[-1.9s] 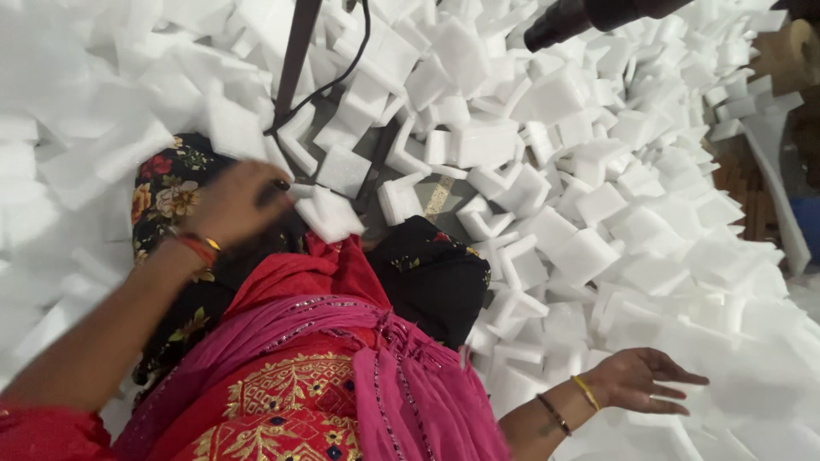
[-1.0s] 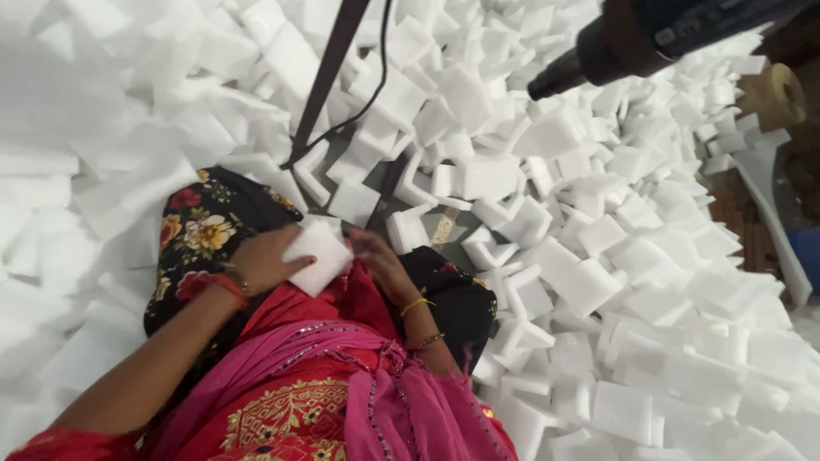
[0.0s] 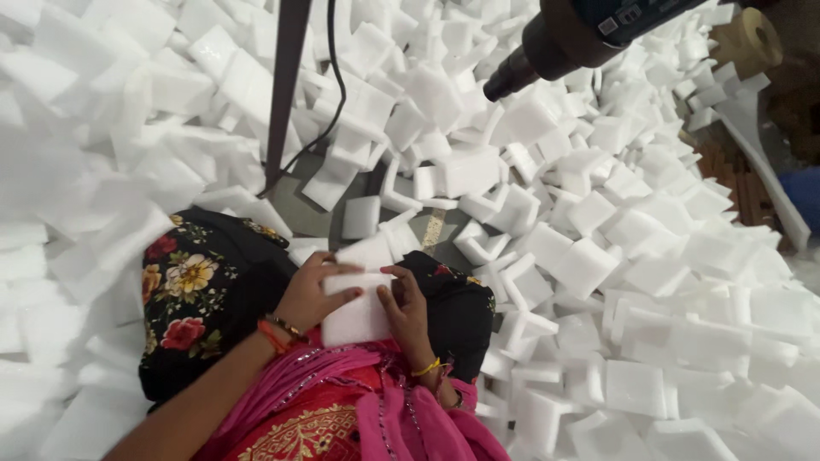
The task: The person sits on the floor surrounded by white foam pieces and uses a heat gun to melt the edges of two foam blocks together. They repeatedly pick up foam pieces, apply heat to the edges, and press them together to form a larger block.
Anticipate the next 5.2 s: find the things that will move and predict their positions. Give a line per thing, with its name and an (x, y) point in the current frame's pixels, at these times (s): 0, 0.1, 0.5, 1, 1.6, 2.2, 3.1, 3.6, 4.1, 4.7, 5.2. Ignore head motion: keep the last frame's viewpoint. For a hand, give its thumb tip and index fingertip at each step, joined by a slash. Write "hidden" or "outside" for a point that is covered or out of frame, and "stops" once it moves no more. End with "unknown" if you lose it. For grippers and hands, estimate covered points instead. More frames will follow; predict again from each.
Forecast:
flat white foam square: (356, 309) (349, 309) (318, 295) (340, 328) (360, 307) (379, 282) (446, 150) (365, 339) (353, 340) (334, 333) (336, 323)
L-shaped white foam piece: (368, 251) (368, 251) (426, 268) (408, 287) (416, 309) (419, 281) (474, 154) (420, 331) (418, 333) (389, 313) (390, 310)
left hand: (359, 295)/(358, 269) (348, 298)/(348, 276) (316, 291)/(305, 256) (334, 277)/(375, 288) (369, 310)/(371, 252) (355, 268)/(382, 225) (427, 99)/(447, 74) (393, 360)/(385, 280) (400, 367)/(383, 285) (374, 370)/(341, 255) (365, 335)/(351, 262)
right hand: (380, 289)/(384, 273) (404, 273)/(405, 263) (444, 271)/(452, 257) (394, 343)/(372, 341) (392, 354)/(466, 302) (406, 325)/(456, 259) (491, 167)/(491, 143) (393, 375)/(475, 306) (388, 378)/(472, 311) (397, 385)/(447, 277) (384, 358)/(455, 295)

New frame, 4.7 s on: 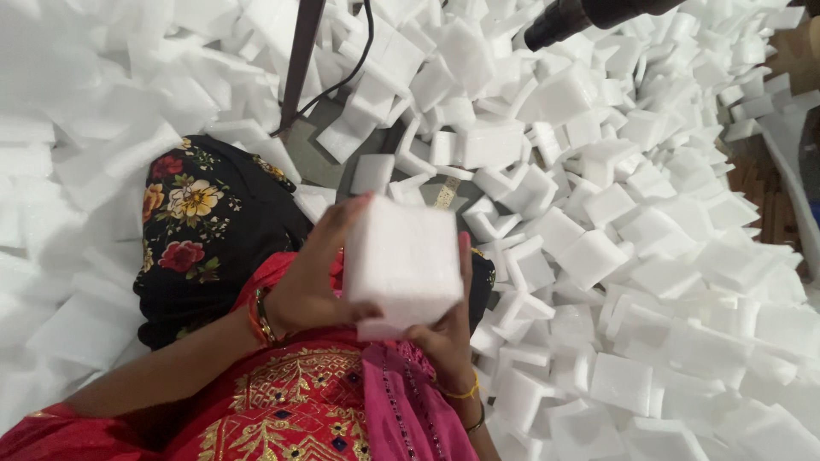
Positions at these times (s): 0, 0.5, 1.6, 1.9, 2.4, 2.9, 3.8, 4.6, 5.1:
flat white foam square: (363, 260) (362, 256) (412, 211) (489, 67) (505, 87) (420, 226) (381, 231) (393, 257) hidden
L-shaped white foam piece: (407, 262) (406, 262) (452, 218) (523, 68) (542, 91) (457, 233) (428, 242) (400, 265) hidden
left hand: (386, 313)/(370, 196) (381, 279)/(376, 208) (383, 186)/(423, 155) (470, 14)/(519, 23) (501, 44)/(515, 35) (423, 235)/(416, 180) (411, 282)/(386, 186) (377, 308)/(383, 261) (353, 300)/(354, 271)
right hand: (406, 331)/(468, 240) (393, 308)/(473, 260) (440, 236)/(493, 207) (529, 88)/(563, 64) (517, 119)/(547, 77) (421, 272)/(494, 248) (425, 287)/(489, 243) (405, 305)/(420, 286) (629, 313)/(644, 293)

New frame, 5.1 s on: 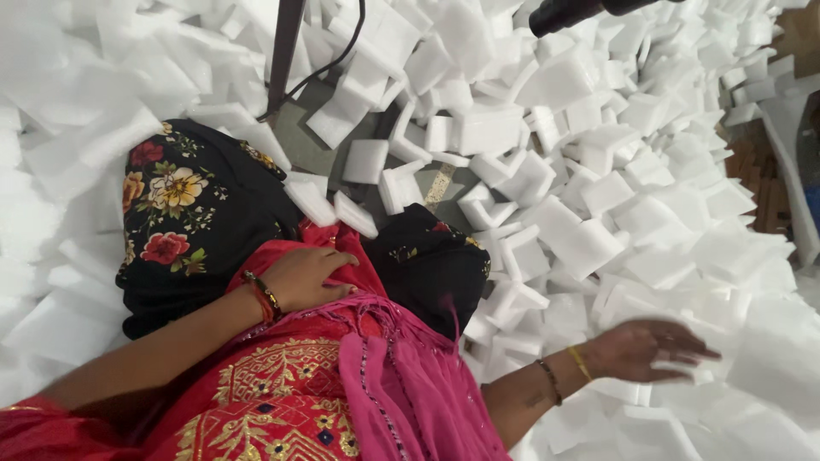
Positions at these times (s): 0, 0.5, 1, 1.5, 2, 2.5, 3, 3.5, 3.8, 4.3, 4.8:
L-shaped white foam piece: (405, 137) (405, 137) (451, 174) (476, 219) hidden hidden hidden hidden hidden hidden hidden
flat white foam square: (309, 200) (309, 200) (324, 215) (323, 213) (317, 188) (316, 177) (339, 217) (356, 217) (355, 219) (360, 223) (366, 224)
left hand: (349, 293)/(351, 263) (328, 278)/(327, 257) (341, 201)/(330, 179) (334, 220)/(322, 189) (318, 175)/(301, 169) (312, 162)/(303, 159) (334, 209)/(334, 193) (181, 129)/(142, 93) (129, 163)/(103, 122) (186, 88)/(183, 72) (212, 65)/(185, 56)
right hand: (630, 308)/(645, 289) (381, 148)/(389, 122) (446, 199)/(450, 195) (520, 232)/(518, 229) (417, 212)/(419, 197) (595, 258)/(611, 249) (349, 235)/(366, 191) (370, 220)/(381, 195) (370, 222)/(378, 198) (374, 222)/(384, 199) (381, 227)/(391, 204)

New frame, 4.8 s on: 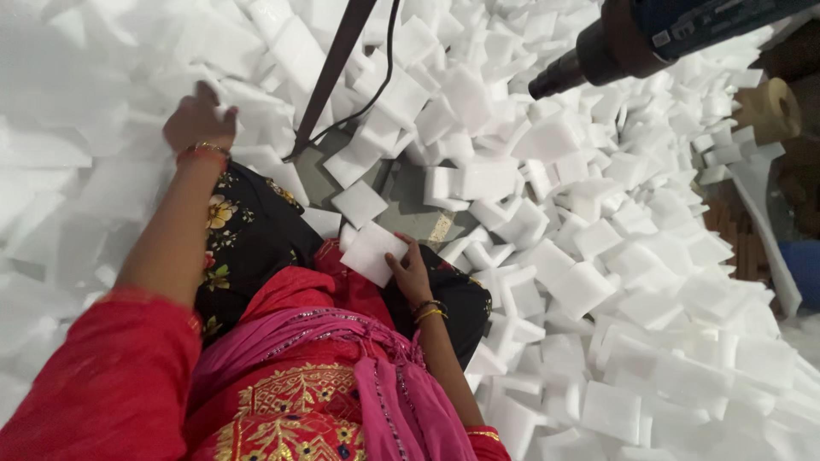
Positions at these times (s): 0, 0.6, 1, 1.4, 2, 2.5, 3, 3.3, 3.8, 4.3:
flat white foam square: (374, 254) (352, 271) (349, 251) (360, 283) (373, 276) (376, 270) (441, 163) (490, 87) (481, 147) (402, 247)
L-shaped white foam piece: (237, 109) (373, 230) (411, 249) (388, 292) (423, 292) (417, 293) (459, 194) (502, 125) (505, 162) (439, 278)
left hand: (237, 109)/(212, 100) (351, 275)/(346, 254) (345, 276)/(353, 238) (327, 229)/(373, 241) (384, 257)/(399, 231) (382, 253)/(398, 223) (422, 120)/(465, 128) (478, 26)/(501, 45) (475, 89)/(497, 83) (410, 282)/(429, 228)
right hand: (387, 257)/(396, 236) (377, 265)/(385, 235) (412, 263)/(429, 239) (366, 327)/(401, 285) (393, 325)/(472, 283) (385, 328)/(460, 291) (474, 198)/(494, 168) (529, 114)/(537, 95) (511, 172)/(542, 137) (408, 300)/(473, 267)

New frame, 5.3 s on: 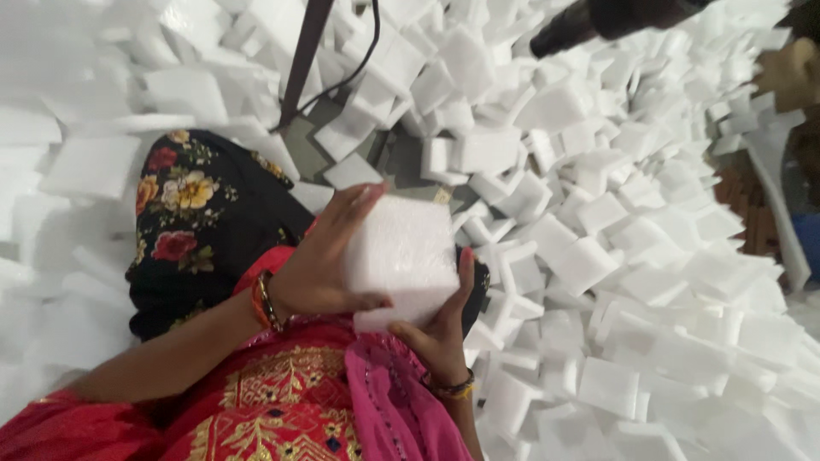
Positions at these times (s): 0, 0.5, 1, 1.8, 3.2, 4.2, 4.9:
flat white foam square: (363, 254) (359, 252) (363, 258) (421, 200) (382, 279) (349, 265) (390, 273)
L-shaped white foam piece: (406, 259) (404, 258) (410, 265) (462, 208) (428, 292) (394, 270) (398, 279)
left hand: (394, 308)/(383, 188) (390, 274)/(378, 198) (380, 270)/(380, 204) (388, 152)/(442, 126) (386, 307)/(397, 277) (364, 326)/(373, 235) (362, 326)/(371, 264)
right hand: (390, 324)/(468, 252) (392, 297)/(465, 254) (395, 302)/(465, 266) (445, 231)/(496, 201) (375, 358)/(456, 328) (385, 332)/(460, 287) (403, 324)/(423, 303)

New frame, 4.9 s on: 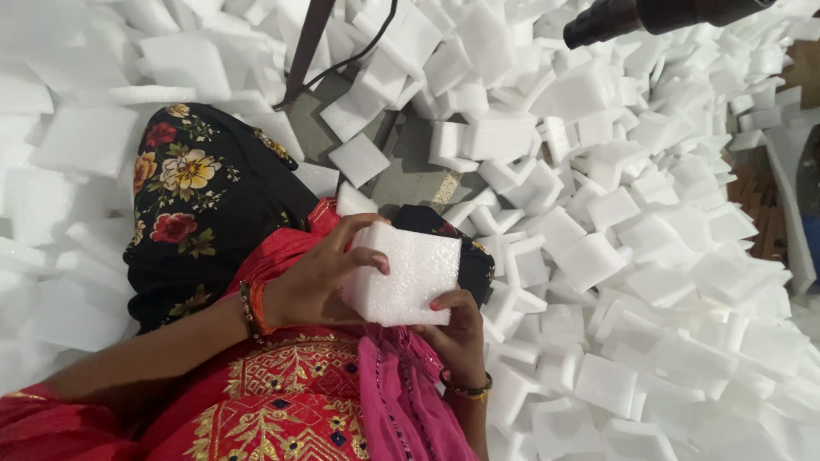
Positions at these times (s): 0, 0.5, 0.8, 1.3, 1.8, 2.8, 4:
flat white foam square: (87, 141) (87, 141) (87, 141) (87, 141) (255, 138) (307, 334) (414, 267)
L-shaped white foam piece: (351, 111) (351, 111) (351, 111) (340, 113) (440, 199) (370, 257) (429, 285)
left hand: (374, 327)/(387, 266) (156, 128)/(119, 103) (117, 139)/(62, 117) (102, 187)/(73, 177) (224, 187)/(226, 171) (333, 206)/(368, 235) (377, 264)/(384, 209)
right hand: (411, 326)/(433, 305) (700, 429)/(720, 408) (501, 203)/(509, 184) (345, 140)/(354, 105) (408, 222)/(430, 207) (358, 333)/(357, 285) (371, 320)/(473, 272)

